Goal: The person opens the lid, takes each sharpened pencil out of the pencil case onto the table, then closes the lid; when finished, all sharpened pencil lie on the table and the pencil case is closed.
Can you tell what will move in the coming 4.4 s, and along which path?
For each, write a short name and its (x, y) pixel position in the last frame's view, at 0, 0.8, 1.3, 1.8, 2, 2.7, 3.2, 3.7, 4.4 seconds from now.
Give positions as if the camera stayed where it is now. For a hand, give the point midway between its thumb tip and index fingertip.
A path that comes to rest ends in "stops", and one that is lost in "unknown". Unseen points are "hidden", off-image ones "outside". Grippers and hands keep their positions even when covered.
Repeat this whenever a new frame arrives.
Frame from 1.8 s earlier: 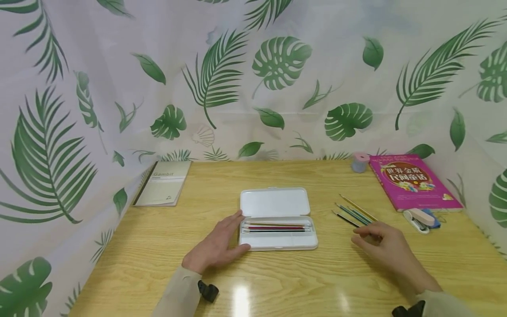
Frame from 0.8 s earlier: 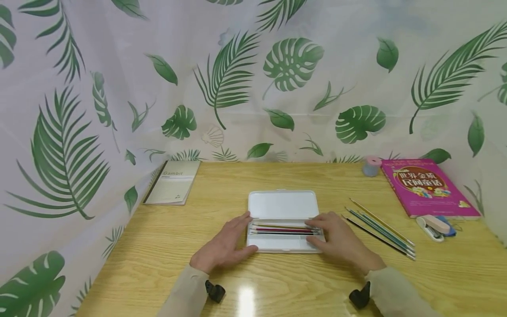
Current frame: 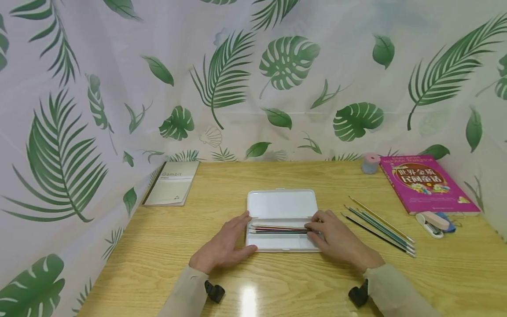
black pencil: (284, 232) (285, 234) (291, 232) (306, 228) (315, 229) (364, 230) (368, 234) (371, 235) (371, 237)
right hand: (310, 224) (312, 227) (318, 227) (332, 229) (343, 231) (388, 239) (393, 244) stops

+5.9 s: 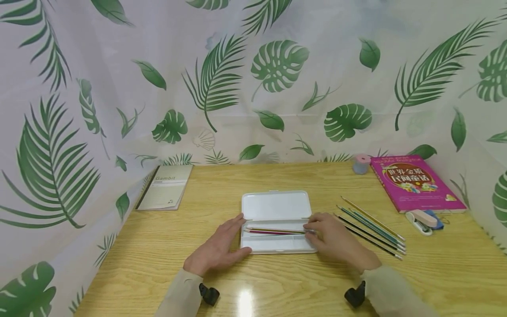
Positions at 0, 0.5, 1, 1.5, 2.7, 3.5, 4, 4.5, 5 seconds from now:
teal pencil: hidden hidden (279, 234) (281, 233) (320, 227) (360, 233) (361, 237) (362, 239) (368, 242)
right hand: (308, 226) (307, 228) (307, 228) (309, 229) (347, 230) (383, 243) (384, 249) (384, 250) (375, 240)

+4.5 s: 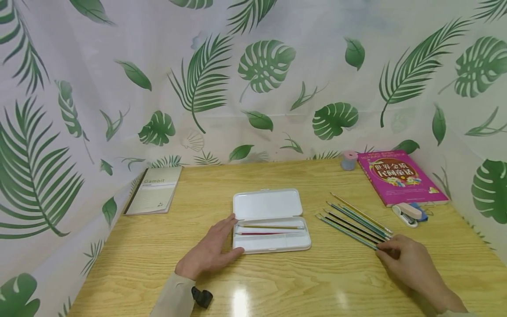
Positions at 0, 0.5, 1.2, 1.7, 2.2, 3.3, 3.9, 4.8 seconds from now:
yellow pencil: (271, 227) (271, 227) (271, 227) (271, 227) (269, 226) (271, 231) (278, 228) (319, 224)
right hand: (373, 243) (364, 235) (314, 225) (301, 221) (295, 224) (299, 226) (304, 225) (342, 228)

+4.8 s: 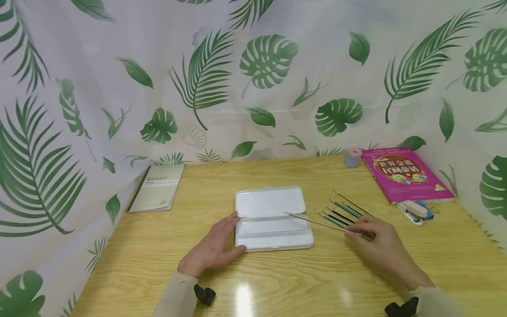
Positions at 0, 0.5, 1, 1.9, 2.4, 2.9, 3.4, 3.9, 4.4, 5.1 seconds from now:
yellow pencil: (321, 223) (349, 229) (350, 234) (350, 234) (366, 245) stops
right hand: (345, 226) (373, 236) (375, 244) (375, 242) (364, 232) (336, 221) (305, 217) (300, 223) stops

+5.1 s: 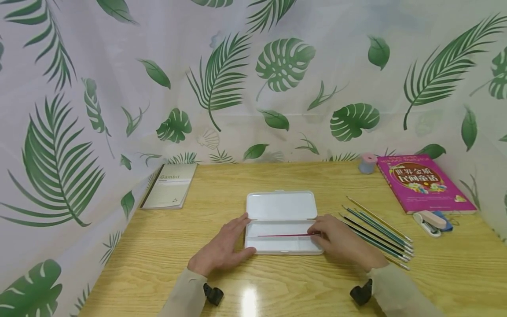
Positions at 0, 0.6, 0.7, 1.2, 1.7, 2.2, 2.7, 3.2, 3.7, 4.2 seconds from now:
red pencil: (286, 235) (288, 234) (289, 234) (313, 230) (354, 236) (367, 247) stops
right hand: (313, 230) (316, 231) (318, 231) (340, 230) (379, 243) (393, 255) (394, 259) (394, 260) (390, 247) (365, 228)

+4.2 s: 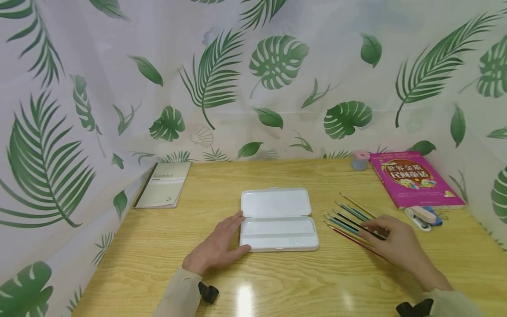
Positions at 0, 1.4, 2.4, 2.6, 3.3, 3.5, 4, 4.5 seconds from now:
white plastic pencil case with hinged lid: (277, 219) (277, 219) (278, 218) (278, 217) (279, 226) (279, 231) stops
right hand: (358, 224) (311, 190) (309, 184) (309, 184) (315, 199) (316, 208) (314, 221) (312, 224)

